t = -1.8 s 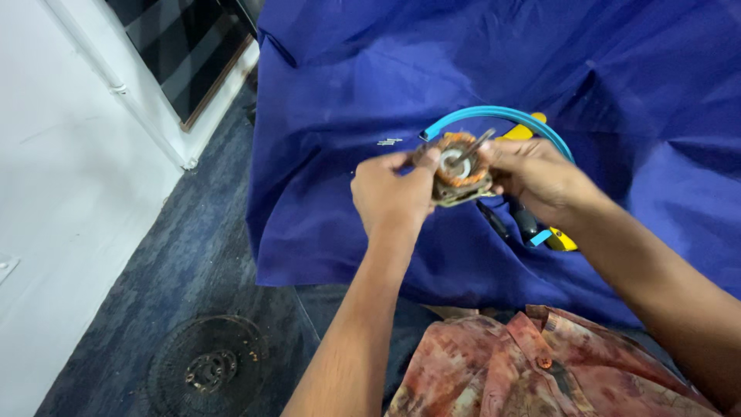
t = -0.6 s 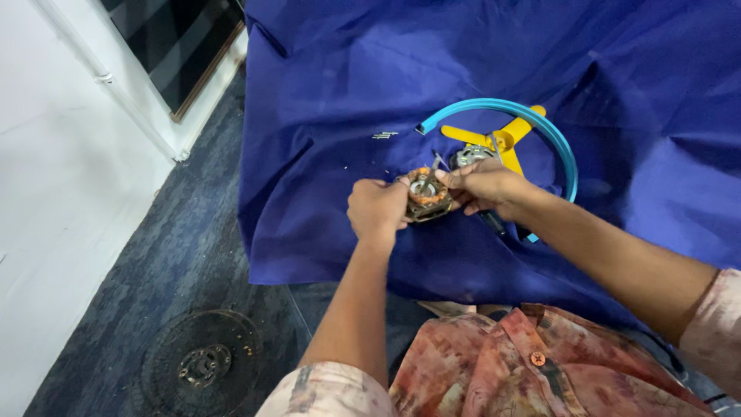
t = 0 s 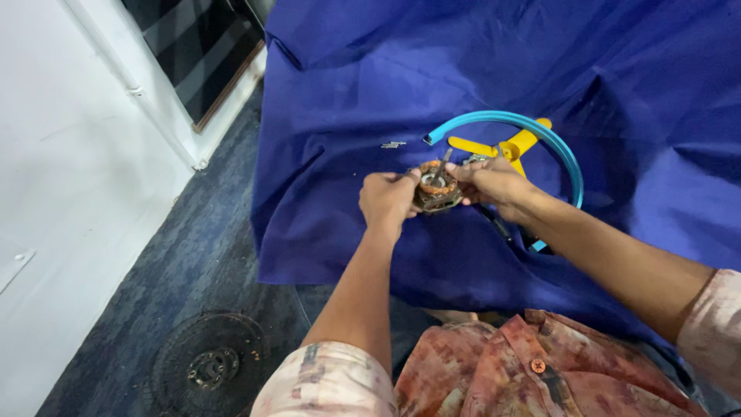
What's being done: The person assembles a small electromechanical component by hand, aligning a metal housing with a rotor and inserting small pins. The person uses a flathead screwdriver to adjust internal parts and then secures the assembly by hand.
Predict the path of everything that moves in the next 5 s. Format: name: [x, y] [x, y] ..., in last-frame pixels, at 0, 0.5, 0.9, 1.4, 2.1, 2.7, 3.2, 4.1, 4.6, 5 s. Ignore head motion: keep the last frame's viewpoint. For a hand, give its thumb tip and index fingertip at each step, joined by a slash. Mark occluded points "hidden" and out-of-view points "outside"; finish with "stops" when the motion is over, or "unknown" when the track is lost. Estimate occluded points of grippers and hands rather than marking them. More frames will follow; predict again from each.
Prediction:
silver metal motor end cover: [476, 161] [476, 161] [476, 161] [476, 161] [480, 179] [491, 156] [443, 168] [429, 174] [428, 176] [425, 179]
right hand: [450, 165]/[452, 181] [451, 168]/[458, 189] [450, 171]/[456, 190] [504, 179]/[492, 144] [491, 199]/[485, 155] [505, 173]/[506, 121] [466, 189]/[457, 119] [458, 191]/[440, 123] [455, 194]/[438, 128] [452, 193]/[434, 128]

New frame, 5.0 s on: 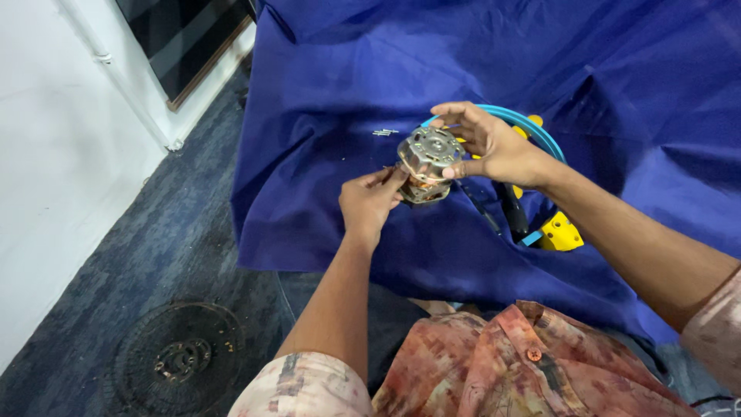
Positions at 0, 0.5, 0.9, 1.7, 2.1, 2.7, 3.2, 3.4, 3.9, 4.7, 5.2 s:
silver metal motor end cover: [431, 153] [428, 164] stops
left hand: [405, 168]/[394, 171] [397, 168]/[398, 169] [408, 180]/[389, 159] [417, 199]/[392, 154] [415, 198]/[397, 156] [415, 201]/[389, 154] [420, 202]/[396, 161] [421, 201]/[395, 158] [421, 201]/[401, 159] [414, 200]/[399, 159] [414, 200]/[399, 160]
right hand: [446, 179]/[431, 113] [440, 191]/[429, 126] [443, 192]/[434, 127] [434, 195]/[430, 135] [434, 202]/[437, 126] [443, 198]/[436, 141] [441, 202]/[430, 142] [441, 205]/[432, 145] [437, 202]/[426, 156] [434, 198]/[435, 152] [435, 198]/[433, 153]

